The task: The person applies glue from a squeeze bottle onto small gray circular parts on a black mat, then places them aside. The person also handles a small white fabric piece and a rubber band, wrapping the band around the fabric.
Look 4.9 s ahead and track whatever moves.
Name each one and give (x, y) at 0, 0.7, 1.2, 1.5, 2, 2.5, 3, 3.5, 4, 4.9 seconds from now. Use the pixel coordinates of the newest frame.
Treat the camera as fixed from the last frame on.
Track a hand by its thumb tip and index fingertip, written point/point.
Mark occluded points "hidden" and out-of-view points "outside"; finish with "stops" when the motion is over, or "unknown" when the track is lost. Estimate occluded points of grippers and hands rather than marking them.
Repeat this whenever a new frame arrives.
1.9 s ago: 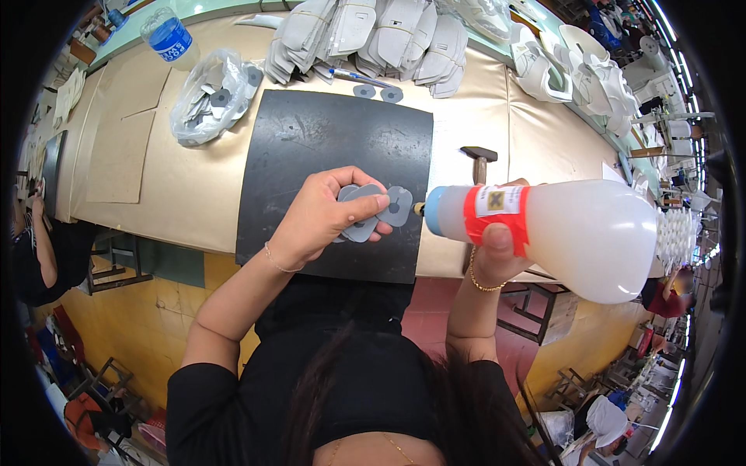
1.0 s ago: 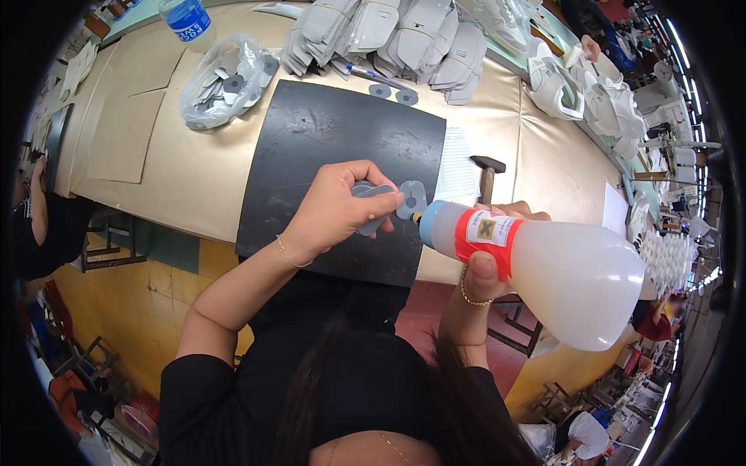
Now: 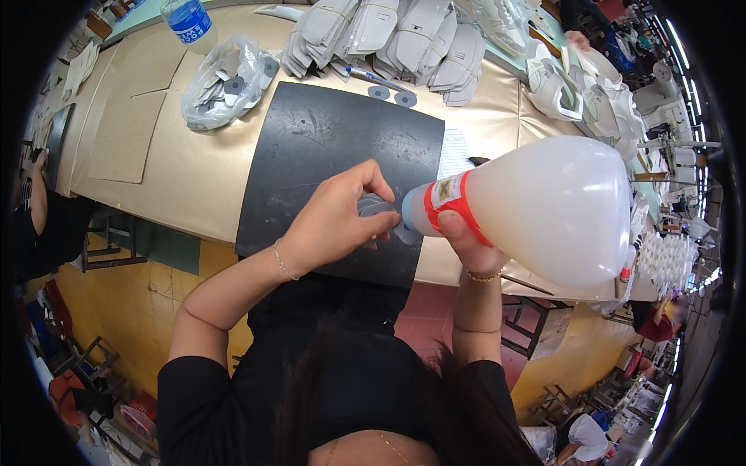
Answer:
glue squeeze bottle with red tape and blue cap: (513, 210) (560, 223) (558, 219) (553, 207) (388, 179) (391, 190) (390, 185) (403, 190) (413, 186) (514, 178)
stack of gray round parts: (373, 214) (368, 139) (363, 90) (352, 98) (324, 194) (337, 185) (350, 176) (363, 167) (347, 176) (357, 219)
gray round part with center hole: (407, 231) (393, 131) (381, 86) stops
small black and yellow nozzle tip: (450, 205) (470, 199) (465, 204) (463, 187) (342, 200) (401, 198) (605, 291) hidden hidden hidden
left hand: (398, 217)/(384, 201) (384, 129)/(382, 123) (374, 82)/(372, 79) (374, 84)/(375, 84) (368, 230)/(378, 157) (383, 211)/(396, 164) (392, 205)/(403, 162) (401, 195)/(403, 149) (371, 138)/(385, 115) (380, 204)/(383, 193)
right hand: (423, 215)/(450, 183) (561, 222)/(570, 198) (550, 217)/(556, 199) (561, 212)/(550, 186) (413, 174)/(359, 174) (387, 212)/(409, 187) (571, 260)/(582, 259) (467, 321)/(476, 314) (417, 276)/(440, 239) (548, 185)/(502, 157)

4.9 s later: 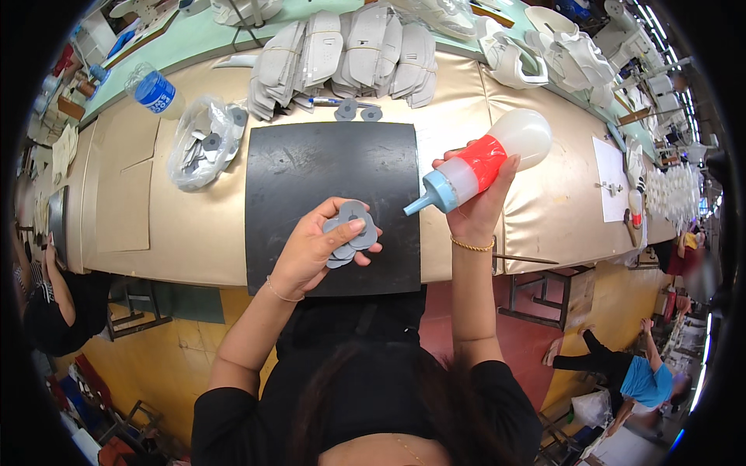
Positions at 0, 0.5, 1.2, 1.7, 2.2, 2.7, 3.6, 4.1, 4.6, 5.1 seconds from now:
glue squeeze bottle with red tape and blue cap: (487, 161) (480, 142) (477, 142) (504, 146) (475, 128) (470, 136) (502, 150) (511, 154) (498, 148) (553, 166)
stack of gray round parts: (347, 239) (353, 243) (351, 243) (341, 234) (343, 237) (339, 232) (340, 226) (338, 224) stops
gray round part with center hole: (354, 217) (379, 213) (385, 227) (377, 228) (379, 238) (377, 235) (381, 216) (377, 215) (382, 231) (380, 216)
left hand: (364, 221)/(366, 209) (376, 220)/(381, 222) (378, 226)/(385, 225) (373, 227)/(375, 218) (378, 237)/(375, 227) (374, 233)/(374, 226) (373, 216)/(359, 216) (368, 215)/(363, 211) (372, 225)/(361, 194) (366, 220)/(361, 213)
right hand: (521, 159)/(471, 144) (520, 130)/(464, 125) (516, 127)/(463, 122) (537, 146)/(484, 119) (482, 149)/(457, 101) (474, 157)/(441, 129) (541, 169)/(478, 118) (567, 140)/(473, 123) (487, 191)/(461, 119) (600, 207)/(533, 115)

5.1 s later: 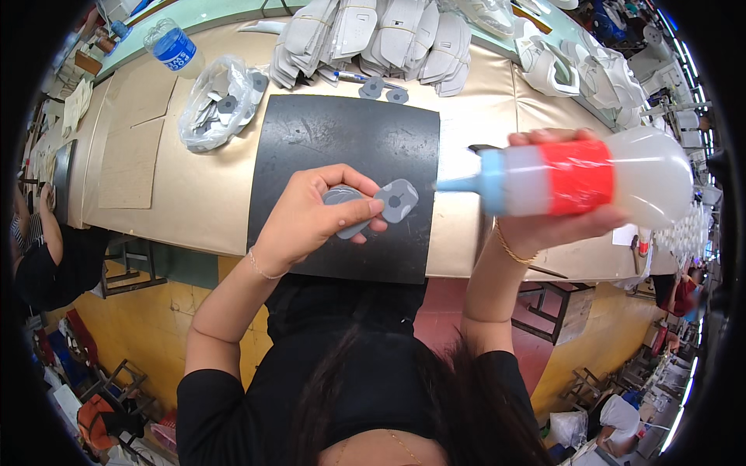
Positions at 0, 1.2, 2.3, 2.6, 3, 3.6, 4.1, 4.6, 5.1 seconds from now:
glue squeeze bottle with red tape and blue cap: (583, 177) (536, 175) (518, 153) (535, 155) (543, 176) (556, 191) (526, 179) (606, 202) (530, 172)
stack of gray round parts: (345, 207) (358, 190) (332, 190) (354, 206) (354, 211) (353, 211) (358, 214) (343, 201) (359, 204)
gray round part with center hole: (396, 200) (402, 178) (341, 89) stops
gray round part with center hole: hidden hidden (360, 169) (399, 206) (394, 206) (397, 210) (402, 219) (390, 191) (399, 200)
left hand: (380, 203)/(376, 195) (383, 173)/(380, 180) (355, 166)/(365, 158) (389, 205)/(380, 198) (391, 206)/(374, 201) (387, 209)/(383, 202) (393, 217)/(387, 209) (379, 197)/(374, 191) (390, 201)/(381, 198)
right hand: (624, 228)/(570, 121) (586, 196)/(508, 151) (558, 156)/(511, 132) (586, 172)/(519, 124) (542, 215)/(511, 123) (560, 240)/(527, 121) (498, 231)/(483, 119) (643, 245)/(613, 157) (520, 219)/(494, 126)

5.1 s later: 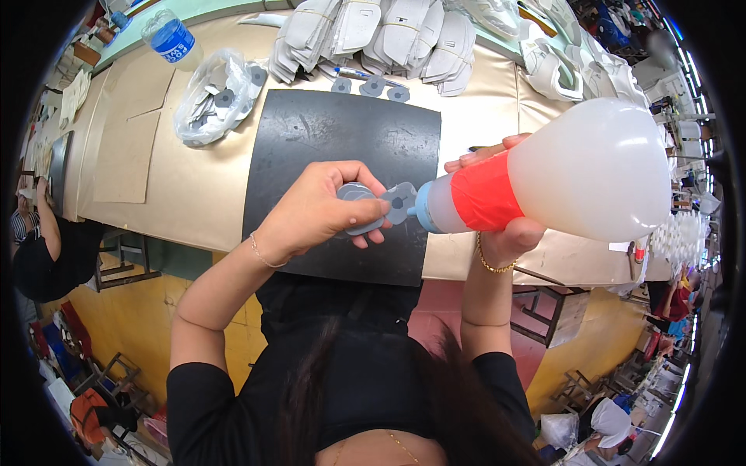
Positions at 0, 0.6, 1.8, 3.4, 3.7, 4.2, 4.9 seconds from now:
glue squeeze bottle with red tape and blue cap: (536, 182) (534, 161) (512, 175) (524, 190) (518, 189) (521, 199) (467, 200)
stack of gray round parts: (358, 206) (354, 192) (349, 188) (370, 211) (374, 182) (399, 101) (322, 169)
gray round part with center hole: (399, 203) (392, 184) (396, 165) (414, 192) (413, 166) (422, 91) (429, 92)
left hand: (390, 204)/(380, 200) (380, 184)/(372, 182) (377, 168)/(373, 171) (398, 194)/(391, 203) (397, 163)/(394, 170) (418, 91)/(412, 91) (326, 146)/(342, 133)
right hand: (526, 232)/(500, 132) (580, 157)/(508, 134) (549, 175)/(508, 155) (556, 216)/(508, 157) (560, 201)/(499, 162) (553, 204)/(515, 179) (490, 195)/(468, 184)

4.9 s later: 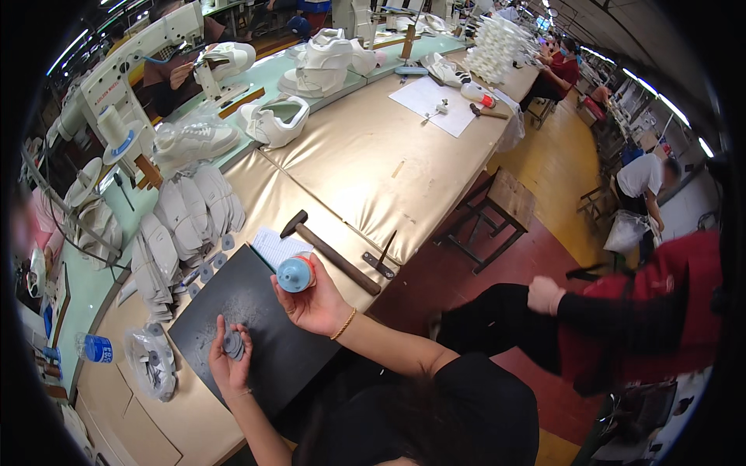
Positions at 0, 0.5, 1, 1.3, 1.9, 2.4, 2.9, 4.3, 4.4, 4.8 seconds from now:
glue squeeze bottle with red tape and blue cap: (298, 273) (314, 248) stops
stack of gray round parts: (233, 344) (240, 343) (233, 330) (229, 333) (213, 339) (209, 334) (203, 341) hidden hidden (220, 344)
left hand: (220, 331)/(220, 314) (231, 333)/(230, 320) (223, 316)/(221, 311) (215, 316)/(216, 311) (200, 326)/(202, 319) (197, 324)/(198, 317) (191, 325)/(194, 317) (184, 346)/(187, 339) (187, 343)/(190, 335) (205, 338)/(205, 325)
right hand: (309, 251)/(288, 265) (329, 243)/(301, 260) (360, 334)/(341, 344) (396, 340)/(399, 339) (389, 380)/(386, 381) (389, 374)/(387, 373) (404, 359)/(405, 359) (359, 353)/(360, 355) (361, 353)/(362, 355) (398, 340)/(394, 344)

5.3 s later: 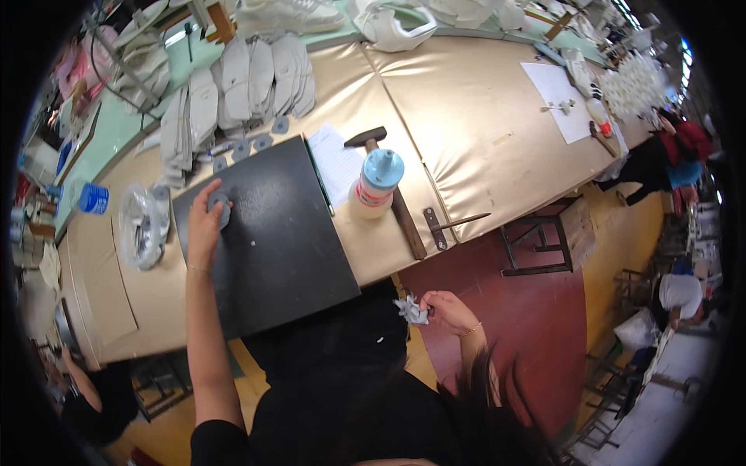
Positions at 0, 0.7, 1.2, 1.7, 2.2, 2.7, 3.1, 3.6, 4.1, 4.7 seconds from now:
white fabric scrap: (411, 310) (356, 265) (345, 255) (309, 274) (328, 287) (336, 273) (352, 234) (384, 209) (384, 212) (375, 205)
left hand: (220, 206)/(218, 183) (277, 235)/(254, 189) (282, 240)/(303, 249) (297, 230)/(330, 232) (327, 269)/(333, 247) (332, 239)/(337, 230) (347, 182)/(354, 175) (371, 152)/(371, 152) (366, 171)/(388, 151) (387, 171)/(382, 154)
right hand: (427, 296)/(424, 308) (420, 246)/(397, 267) (447, 236)/(451, 214) (343, 258)/(350, 213) (344, 271)/(348, 266) (359, 238)/(361, 231) (383, 188)/(387, 185) (398, 145)/(399, 151) (389, 161)/(395, 157) (383, 162)/(390, 161)

